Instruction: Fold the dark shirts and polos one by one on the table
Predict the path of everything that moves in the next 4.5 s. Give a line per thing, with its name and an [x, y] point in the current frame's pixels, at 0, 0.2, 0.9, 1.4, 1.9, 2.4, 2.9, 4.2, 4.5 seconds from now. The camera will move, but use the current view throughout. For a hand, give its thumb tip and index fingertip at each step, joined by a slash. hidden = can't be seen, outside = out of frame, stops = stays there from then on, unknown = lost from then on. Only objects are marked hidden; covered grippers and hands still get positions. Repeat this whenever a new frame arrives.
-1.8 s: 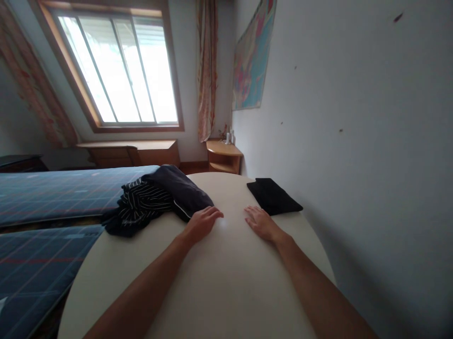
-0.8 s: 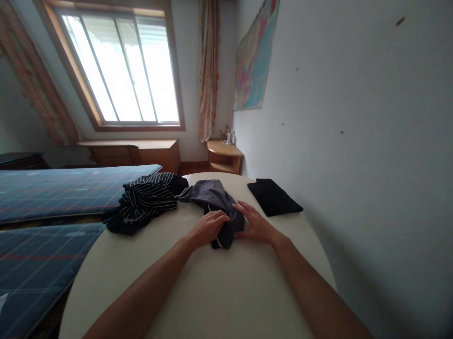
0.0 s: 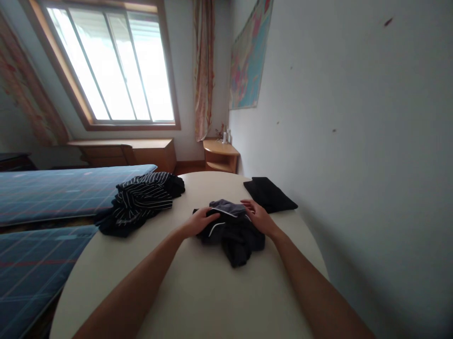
dark navy polo shirt with white trim: [229, 229] [224, 238] [222, 251] [215, 243] [214, 235] [218, 219] [211, 222] [213, 207] [213, 215]
left hand: [221, 215]/[220, 218] [216, 207]/[217, 212] [211, 227]/[214, 216] [200, 222]/[196, 207] [198, 213]/[188, 194] [182, 195]/[181, 187] [189, 228]/[190, 215] [181, 195]/[182, 195] [187, 202]/[189, 201]
right hand: [242, 206]/[240, 203] [235, 215]/[231, 208] [242, 206]/[241, 209] [235, 223]/[239, 220] [238, 211]/[241, 204] [257, 196]/[259, 192] [226, 252]/[223, 230] [245, 207]/[242, 207] [258, 204]/[251, 201]

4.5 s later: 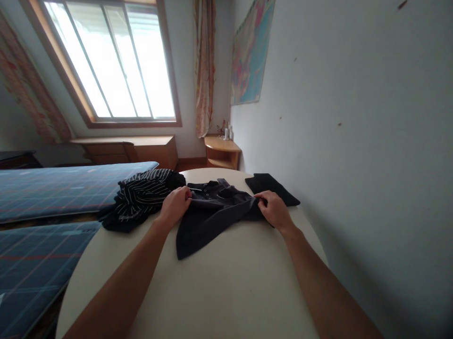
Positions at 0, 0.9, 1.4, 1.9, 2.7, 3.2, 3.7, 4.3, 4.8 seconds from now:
dark navy polo shirt with white trim: [214, 211] [214, 230] [213, 236] [217, 249] [216, 244] [217, 225] [218, 232] [218, 239] [217, 238]
left hand: [189, 198]/[190, 197] [216, 238]/[215, 239] [210, 219]/[209, 210] [208, 239]/[211, 215] [213, 217]/[212, 205] [212, 202]/[212, 193] [203, 206]/[205, 206] [210, 212]/[207, 206] [222, 223]/[224, 212]
right hand: [260, 200]/[253, 197] [243, 227]/[239, 228] [234, 235]/[233, 228] [233, 227]/[227, 218] [226, 228]/[231, 213] [220, 211]/[230, 197] [229, 214]/[232, 201] [226, 215]/[233, 202] [226, 210]/[232, 200]

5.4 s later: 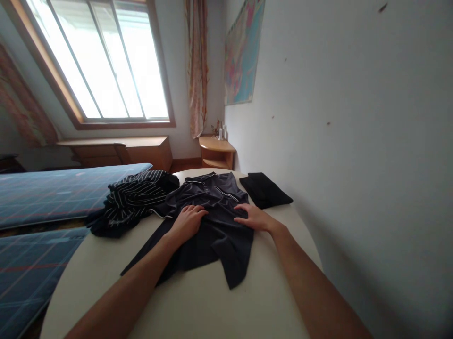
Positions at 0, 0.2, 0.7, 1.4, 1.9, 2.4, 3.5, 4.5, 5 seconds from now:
dark navy polo shirt with white trim: [207, 228] [205, 228] [206, 234] [210, 238] [213, 248] [213, 241] [211, 233] [211, 244] [211, 245]
left hand: [202, 219]/[210, 214] [217, 235]/[225, 230] [243, 289]/[254, 264] [231, 262]/[232, 237] [208, 221]/[208, 207] [196, 210]/[196, 200] [177, 175]/[180, 176] [186, 219]/[191, 209] [181, 230]/[183, 217]
right hand: [235, 220]/[234, 209] [237, 218]/[233, 211] [236, 213]/[233, 207] [226, 228]/[223, 211] [223, 228]/[223, 216] [226, 197]/[228, 190] [250, 179]/[251, 172] [223, 198]/[224, 195] [213, 207]/[215, 200]

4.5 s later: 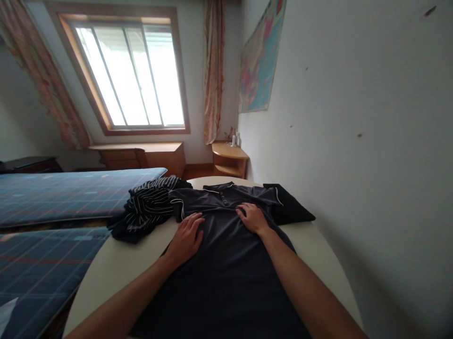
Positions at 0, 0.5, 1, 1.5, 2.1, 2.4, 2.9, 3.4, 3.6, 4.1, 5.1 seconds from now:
dark navy polo shirt with white trim: [224, 260] [224, 261] [221, 260] [223, 255] [223, 257] [222, 266] [221, 270] [222, 266] [221, 269] [222, 266] [221, 243]
left hand: [200, 231]/[205, 220] [194, 242]/[196, 228] [207, 222]/[201, 217] [215, 206]/[210, 202] [213, 210]/[214, 204] [213, 222]/[212, 210] [212, 227]/[207, 214] [211, 225]/[211, 214] [213, 231]/[212, 216] [217, 220]/[217, 211] [222, 211]/[219, 199]
right hand: [237, 210]/[238, 207] [227, 219]/[229, 212] [225, 220]/[229, 209] [222, 221]/[227, 207] [227, 212]/[228, 207] [225, 221]/[226, 214] [220, 235]/[225, 218] [223, 227]/[227, 216] [224, 229]/[227, 218] [221, 236]/[227, 218] [225, 200]/[227, 194]

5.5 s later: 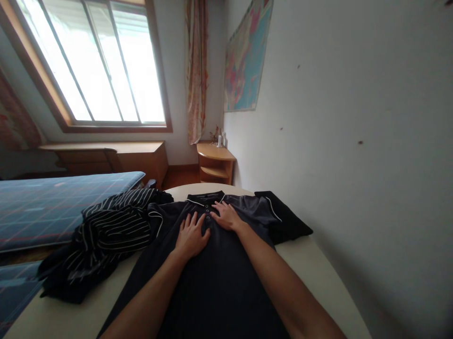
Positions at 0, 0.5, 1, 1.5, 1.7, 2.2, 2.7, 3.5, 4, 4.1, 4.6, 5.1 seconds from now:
right hand: [212, 212]/[213, 205] [260, 204]/[266, 197] [267, 198]/[265, 189] [243, 203]/[243, 196] [224, 213]/[228, 200] [221, 208]/[225, 199] [269, 204]/[276, 200] [244, 196]/[238, 189] [226, 223]/[227, 214] [228, 221]/[229, 217] [223, 226]/[223, 215] [251, 214]/[254, 214]

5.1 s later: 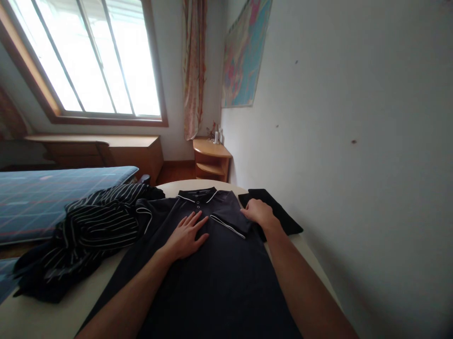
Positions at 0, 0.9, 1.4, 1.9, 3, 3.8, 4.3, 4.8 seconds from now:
dark navy polo shirt with white trim: [198, 266] [198, 270] [193, 273] [186, 277] [180, 295] [178, 295] [177, 294] [174, 299]
left hand: [207, 235]/[208, 217] [205, 238]/[213, 223] [202, 235]/[210, 220] [200, 234]/[207, 228] outside outside outside outside
right hand: [242, 211]/[246, 211] [247, 223]/[245, 215] [226, 220]/[227, 211] [217, 232]/[208, 227] [212, 230]/[208, 229] [210, 219]/[206, 219] [204, 224]/[203, 224] [205, 224]/[203, 224]

